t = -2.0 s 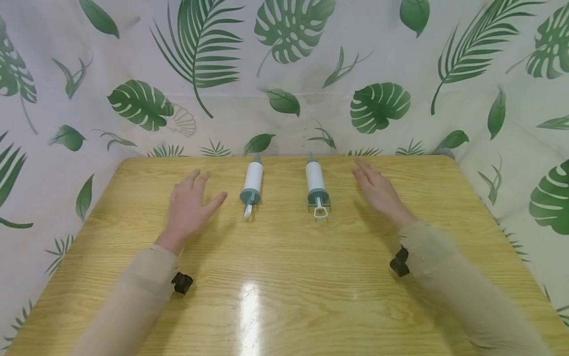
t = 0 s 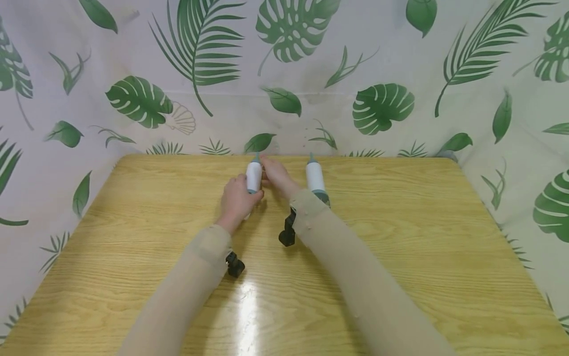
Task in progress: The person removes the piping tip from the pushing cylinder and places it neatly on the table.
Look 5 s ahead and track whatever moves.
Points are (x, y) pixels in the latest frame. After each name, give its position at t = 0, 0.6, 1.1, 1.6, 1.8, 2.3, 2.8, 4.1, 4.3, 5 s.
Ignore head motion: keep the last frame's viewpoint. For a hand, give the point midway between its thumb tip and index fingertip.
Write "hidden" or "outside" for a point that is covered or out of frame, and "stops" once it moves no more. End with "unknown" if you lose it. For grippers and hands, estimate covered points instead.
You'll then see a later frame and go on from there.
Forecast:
white piping cylinder with plunger: (253, 181) (257, 177) (264, 186) (270, 200) (274, 209) (275, 221) (277, 224) (281, 225) (281, 226) (282, 231)
teal piping tip: (257, 156) (270, 146) (289, 153) (308, 175) (311, 192) (320, 208) (319, 222) hidden hidden (327, 229)
teal screw ring: (256, 161) (265, 152) (282, 160) (296, 182) (301, 196) (305, 212) (308, 222) (311, 226) stops
left hand: (266, 184) (268, 181) (271, 190) (276, 205) (276, 212) (277, 221) (278, 224) (294, 225) (297, 226) (297, 233)
right hand: (272, 160) (283, 156) (298, 165) (314, 180) (319, 188) (322, 200) (317, 213) (315, 222) (316, 222) (316, 228)

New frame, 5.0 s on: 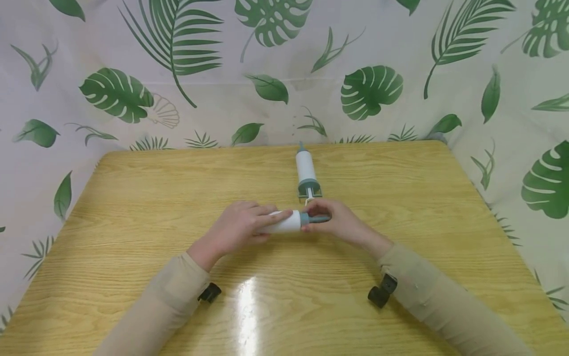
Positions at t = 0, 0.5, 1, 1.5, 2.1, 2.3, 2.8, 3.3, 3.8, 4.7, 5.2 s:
white piping cylinder with plunger: (274, 222) (273, 223) (273, 223) (273, 224) (273, 224) (273, 224) (274, 225) (273, 225) (272, 226) (266, 225) (262, 227)

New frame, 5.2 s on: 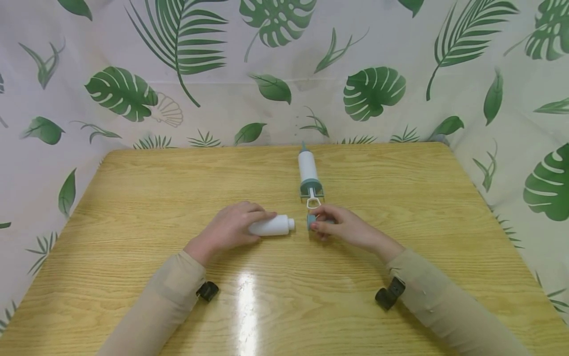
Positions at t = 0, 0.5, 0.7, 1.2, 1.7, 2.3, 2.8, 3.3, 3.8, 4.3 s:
teal piping tip: (322, 221) (323, 222) (322, 222) (323, 222) (313, 222) (311, 221) (302, 219) (302, 218) (302, 219) hidden
teal screw ring: (311, 222) (311, 224) (311, 224) (310, 224) (299, 222) (297, 220) (289, 218) (292, 220) (294, 220) (298, 219)
left hand: (278, 223) (279, 222) (278, 220) (281, 219) (300, 219) (304, 220) (298, 216) (299, 218) (302, 218) (306, 217)
right hand: (317, 216) (317, 217) (316, 217) (315, 219) (306, 218) (306, 218) (315, 217) (314, 216) (312, 216) (306, 216)

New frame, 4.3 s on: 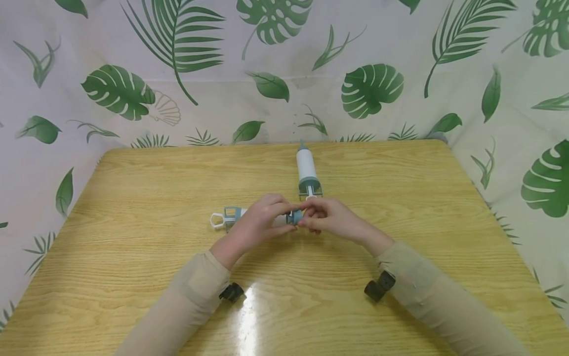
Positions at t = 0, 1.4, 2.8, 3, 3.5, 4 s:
teal screw ring: (297, 217) (328, 214) (333, 220) stops
right hand: (305, 214) (332, 211) stops

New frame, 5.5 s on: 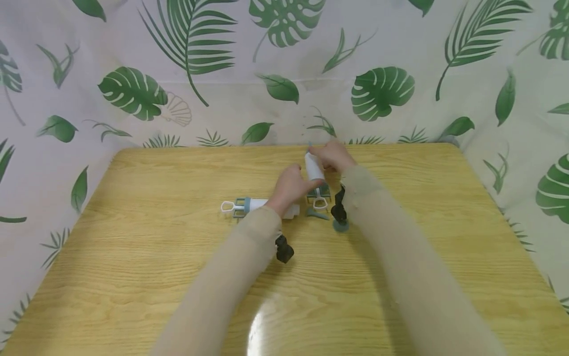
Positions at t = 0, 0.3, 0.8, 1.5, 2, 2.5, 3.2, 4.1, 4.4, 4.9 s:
white piping cylinder with plunger: (315, 172) (315, 171) (316, 167) (314, 152) (302, 147) (290, 153) (284, 160) (282, 169) stops
teal piping tip with screw ring: (309, 147) (309, 146) (310, 144) (328, 120) (328, 123) (320, 141) (315, 156) (314, 166) stops
left hand: (319, 174) (325, 180) (325, 175) (317, 161) (306, 157) (296, 159) (288, 164) (289, 171) stops
right hand: (320, 156) (320, 156) (320, 155) (327, 135) (321, 135) (312, 146) (319, 153) (314, 165) (316, 167) (313, 171)

